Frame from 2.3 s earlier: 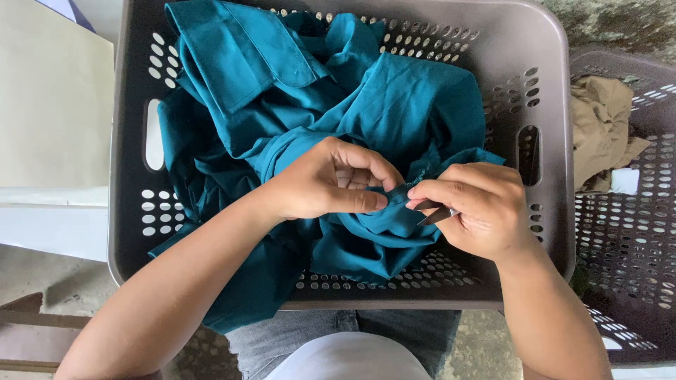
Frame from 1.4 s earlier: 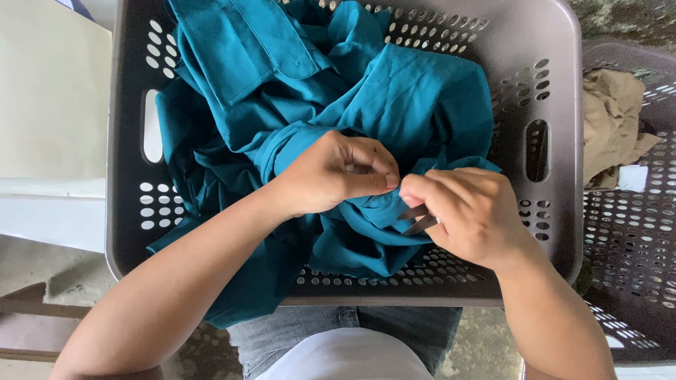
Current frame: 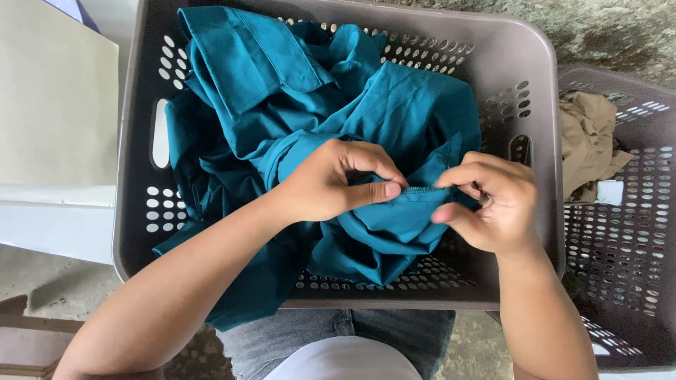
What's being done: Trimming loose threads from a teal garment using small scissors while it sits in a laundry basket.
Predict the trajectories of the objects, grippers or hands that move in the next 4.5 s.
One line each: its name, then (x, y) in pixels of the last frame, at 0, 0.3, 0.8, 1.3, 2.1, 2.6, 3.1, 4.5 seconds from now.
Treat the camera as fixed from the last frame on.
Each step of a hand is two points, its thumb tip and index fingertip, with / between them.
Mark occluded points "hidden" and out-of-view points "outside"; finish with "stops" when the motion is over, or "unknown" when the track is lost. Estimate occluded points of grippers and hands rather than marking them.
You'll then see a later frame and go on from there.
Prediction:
teal garment: (359, 132) (391, 147) (385, 153) (388, 167) (390, 146) (409, 166) (395, 144) (359, 134)
small thread scissors: (482, 197) (494, 222) (584, 186) (567, 177) (453, 212) (586, 196) (581, 185) (488, 252)
left hand: (396, 195)/(407, 188) (394, 165)/(400, 135) (339, 130)/(347, 103) (351, 131)/(360, 156) (393, 180)/(383, 203) (394, 210)/(369, 162) (296, 128)/(284, 136) (219, 49)/(205, 40)
right hand: (434, 215)/(440, 190) (437, 193)/(436, 196) (561, 141)/(550, 141) (528, 141)/(533, 117) (408, 190)/(412, 185) (575, 146)/(563, 146) (580, 144)/(553, 144) (462, 210)/(455, 213)

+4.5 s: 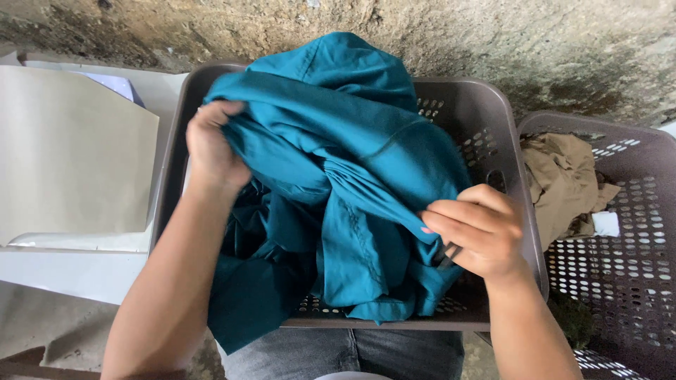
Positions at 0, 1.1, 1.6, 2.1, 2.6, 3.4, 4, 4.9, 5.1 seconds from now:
teal garment: (343, 164) (345, 164) (350, 165) (363, 165) (360, 170) (362, 157) (359, 166) stops
small thread scissors: (450, 251) (474, 223) (423, 223) (475, 224) (472, 236) (529, 202) (503, 194) (536, 167) (520, 174)
left hand: (241, 109)/(231, 103) (279, 205)/(294, 178) (280, 190)/(312, 171) (284, 191)/(302, 179) (288, 210)/(298, 201) (279, 145)/(282, 122) (347, 206)/(279, 98) (289, 130)/(274, 115) (300, 120)/(286, 121)
right hand: (425, 217)/(423, 222) (435, 216)/(427, 216) (397, 197)/(398, 195) (444, 188)/(454, 197) (448, 204)/(451, 197) (517, 166)/(509, 171) (494, 170)/(486, 170) (525, 145)/(513, 150) (510, 150)/(499, 155)

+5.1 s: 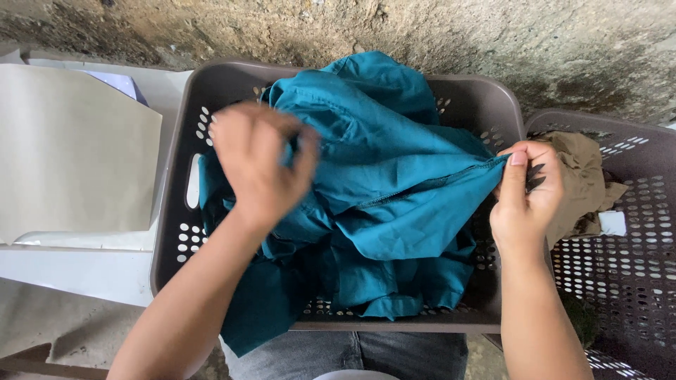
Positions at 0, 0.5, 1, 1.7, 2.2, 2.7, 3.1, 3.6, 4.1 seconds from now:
teal garment: (364, 174) (377, 171) (353, 154) (380, 176) (366, 182) (359, 145) (359, 155) stops
small thread scissors: (531, 178) (511, 190) (479, 210) (503, 196) (473, 193) (430, 168) (432, 190) (420, 190) (442, 161)
left hand: (308, 124)/(294, 126) (368, 191)/(364, 166) (395, 193)/(403, 177) (366, 165)/(378, 171) (358, 165)/(372, 177) (379, 186)/(382, 175) (386, 211)/(401, 207) (390, 205)/(397, 201) (374, 189)/(389, 190)
right hand: (521, 154)/(509, 159) (460, 171)/(498, 165) (434, 208)/(445, 201) (452, 190)/(464, 191) (429, 181)/(434, 162) (393, 168)/(392, 180) (400, 197)/(395, 192) (391, 187)/(396, 164) (447, 167)/(444, 157)

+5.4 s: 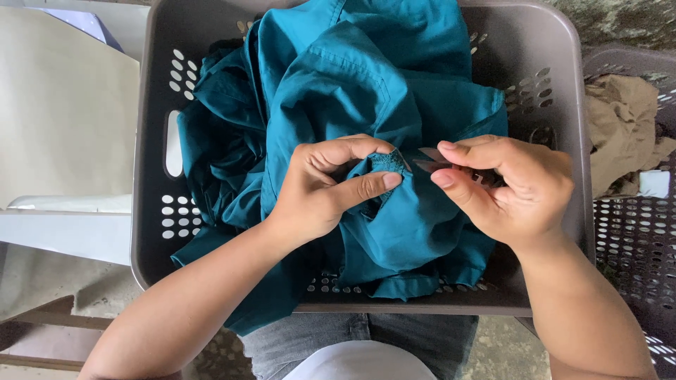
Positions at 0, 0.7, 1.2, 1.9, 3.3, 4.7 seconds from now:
small thread scissors: (449, 166) (433, 174) (442, 168) (431, 183) (440, 252) (428, 188)
left hand: (395, 183)/(396, 161) (397, 183)/(403, 163) (395, 182)/(406, 167) (397, 182)/(406, 171) (383, 168)/(391, 195) (401, 207)/(385, 174)
right hand: (436, 173)/(453, 158) (427, 183)/(443, 171) (435, 175)/(454, 163) (424, 189)/(441, 180) (425, 190)/(435, 216) (416, 198)/(424, 170)

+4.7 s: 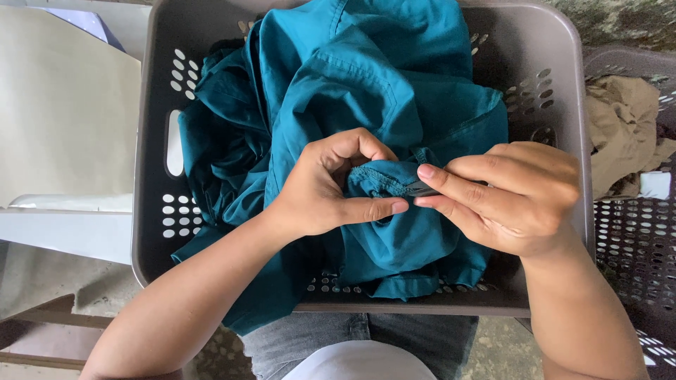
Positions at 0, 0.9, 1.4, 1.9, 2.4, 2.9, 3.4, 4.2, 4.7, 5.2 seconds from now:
teal garment: (375, 125) (379, 123) (376, 132) (369, 137) (384, 139) (376, 145) (381, 144) (383, 141) stops
small thread scissors: (428, 189) (452, 211) (479, 158) (476, 152) (480, 135) (427, 232) (446, 197) (474, 144) (474, 211) (479, 172)
left hand: (401, 207)/(386, 175) (406, 212)/(398, 167) (376, 159)/(357, 175) (343, 116)/(344, 115) (378, 144)/(372, 124) (355, 118)/(355, 125) (349, 117)/(337, 149) (350, 156)/(355, 90) (373, 151)/(367, 109) (388, 161)/(375, 89)
right hand: (416, 199)/(424, 170) (429, 183)/(420, 182) (444, 146)/(440, 152) (449, 160)/(460, 99) (452, 165)/(455, 99) (397, 216)/(390, 212) (463, 203)/(439, 197) (451, 141)/(430, 136) (403, 228)/(439, 169) (448, 166)/(443, 150)

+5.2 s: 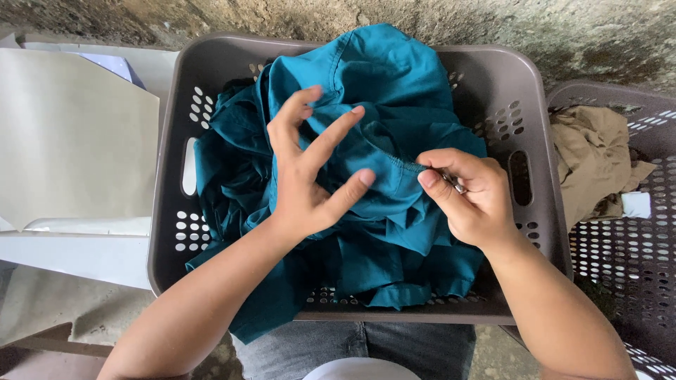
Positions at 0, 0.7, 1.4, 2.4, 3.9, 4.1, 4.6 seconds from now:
teal garment: (375, 158) (372, 155) (365, 150) (360, 149) (367, 150) stops
small thread scissors: (452, 182) (423, 241) (423, 248) (440, 198) (448, 188) (429, 207) (444, 190)
left hand: (371, 169)/(359, 113) (384, 201)/(367, 185) (395, 204)/(396, 187) (389, 194)/(385, 189) (389, 200)/(392, 189) stops
right hand: (425, 177)/(421, 165) (404, 202)/(398, 209) (415, 202)/(400, 215) (403, 189)/(398, 178) (417, 172)/(410, 176) (392, 201)/(390, 182) (414, 176)/(411, 176)

